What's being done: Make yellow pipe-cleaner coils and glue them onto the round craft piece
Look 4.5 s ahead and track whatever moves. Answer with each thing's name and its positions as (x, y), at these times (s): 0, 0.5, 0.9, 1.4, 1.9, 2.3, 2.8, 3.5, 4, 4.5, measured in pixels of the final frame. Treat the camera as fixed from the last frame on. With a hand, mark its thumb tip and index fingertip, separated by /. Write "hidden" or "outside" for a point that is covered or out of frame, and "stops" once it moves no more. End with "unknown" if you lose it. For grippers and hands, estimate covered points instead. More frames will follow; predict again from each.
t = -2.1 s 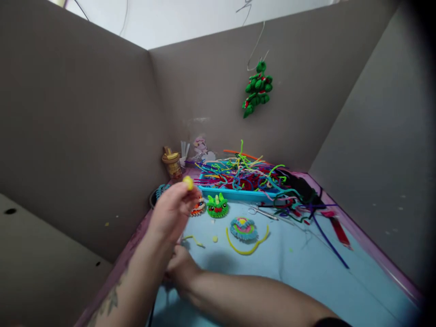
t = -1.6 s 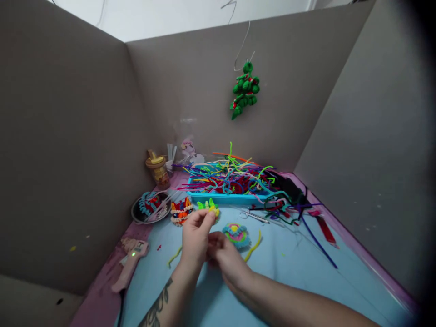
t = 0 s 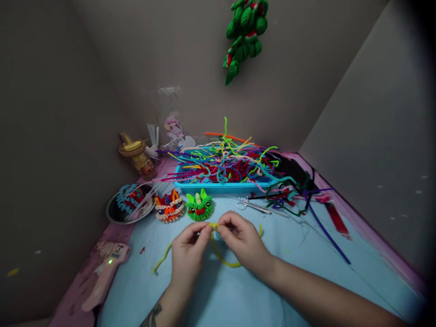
left hand: (211, 228)/(210, 227) (211, 229)/(214, 231) (212, 230)/(214, 234) stops

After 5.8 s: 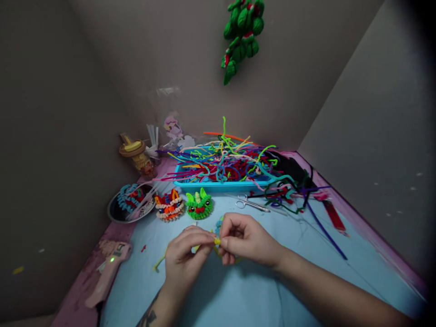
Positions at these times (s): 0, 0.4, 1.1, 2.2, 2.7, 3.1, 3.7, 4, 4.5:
yellow pipe-cleaner coil: (217, 242) (217, 242) (216, 241) (217, 228) stops
left hand: (211, 242)/(216, 244) (210, 244)/(215, 244) (211, 243)/(215, 244) (214, 233)/(214, 228) (211, 232)/(214, 230) (212, 235)/(214, 230) (209, 234)/(214, 226) (206, 244)/(213, 229) (209, 233)/(213, 229)
right hand: (217, 245)/(223, 241) (220, 246)/(224, 244) (218, 245)/(223, 241) (220, 225)/(223, 229) stops

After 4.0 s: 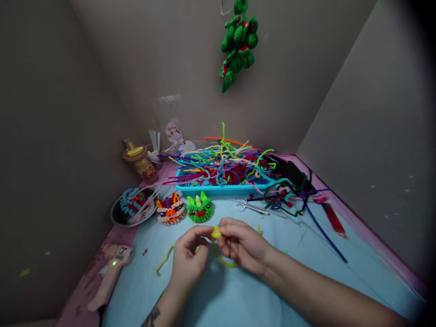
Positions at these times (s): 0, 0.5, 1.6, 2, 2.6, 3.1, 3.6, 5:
yellow pipe-cleaner coil: (216, 233) (216, 232) (217, 233) (217, 231) (215, 237) (214, 245) (212, 233) (211, 230)
left hand: (206, 247)/(213, 231) (210, 236)/(213, 232) (213, 237)/(214, 234) (214, 236)/(215, 231) (210, 241)/(214, 240) (205, 245)/(211, 247) (211, 232)/(202, 224) (215, 235)/(210, 228)
right hand: (220, 230)/(223, 233) (219, 230)/(223, 234) (219, 232)/(222, 234) (219, 230)/(224, 233) (215, 235)/(220, 234) (214, 244)/(219, 238) (214, 230)/(220, 232) (214, 231)/(217, 238)

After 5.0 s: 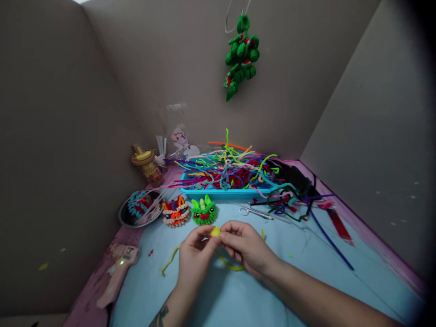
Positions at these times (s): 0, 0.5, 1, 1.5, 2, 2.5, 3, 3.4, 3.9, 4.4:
yellow pipe-cleaner coil: (215, 233) (219, 240) (227, 239) (230, 238) stops
left hand: (219, 237)/(214, 230) (222, 242)/(220, 235) (227, 242)/(231, 237) (228, 241)/(233, 237) (229, 238)/(229, 239) (226, 235)/(229, 236) (227, 238)/(230, 236) (228, 238)/(231, 238) (225, 238)/(230, 234) (222, 237)/(226, 234)
right hand: (218, 233)/(222, 240) (251, 219)/(249, 221) (253, 236)/(247, 234) (251, 240)/(241, 228) (249, 242)/(237, 228) (249, 243)/(236, 229) (248, 243)/(237, 228) (249, 242)/(237, 228) (248, 242)/(238, 229) (246, 247)/(231, 240)

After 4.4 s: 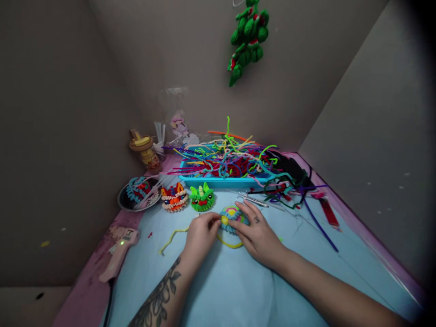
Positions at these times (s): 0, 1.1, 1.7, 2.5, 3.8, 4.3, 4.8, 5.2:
left hand: (219, 222)/(223, 219) (222, 221)/(227, 218) (218, 219)/(217, 214) (169, 201)/(174, 200) (223, 222)/(225, 227) (100, 217)/(98, 230) (209, 237)/(208, 238) (229, 253)/(229, 259)
right hand: (241, 230)/(227, 223) (242, 228)/(231, 217) (241, 229)/(228, 223) (248, 225)/(241, 216) (239, 229)/(226, 217) (239, 229)/(227, 220) (248, 232)/(239, 220) (237, 258)/(232, 252)

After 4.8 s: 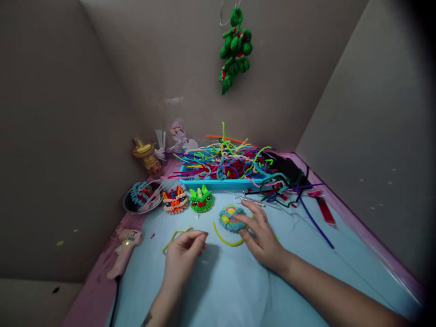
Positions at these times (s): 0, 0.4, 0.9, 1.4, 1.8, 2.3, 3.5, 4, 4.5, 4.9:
small yellow pipe-cleaner coil: (201, 236) (201, 236) (201, 236) (201, 236) (201, 236) (201, 236) (201, 236) (205, 214) (212, 179) (210, 170)
long curved yellow pipe cleaner: (232, 244) (232, 244) (232, 244) (232, 244) (232, 244) (232, 244) (231, 244) (228, 258) (224, 171) (194, 148)
left hand: (205, 235)/(206, 236) (224, 249)/(224, 255) (225, 250)/(225, 255) (228, 244)/(232, 253) (231, 253)/(236, 253) unknown
right hand: (243, 230)/(233, 219) (230, 253)/(225, 248) (234, 246)/(233, 255) (234, 247)/(229, 249) (236, 250)/(229, 253) (310, 191)/(301, 203) (238, 244)/(235, 243) (238, 253)/(235, 257) (239, 178)/(238, 182) (215, 178)/(211, 174)

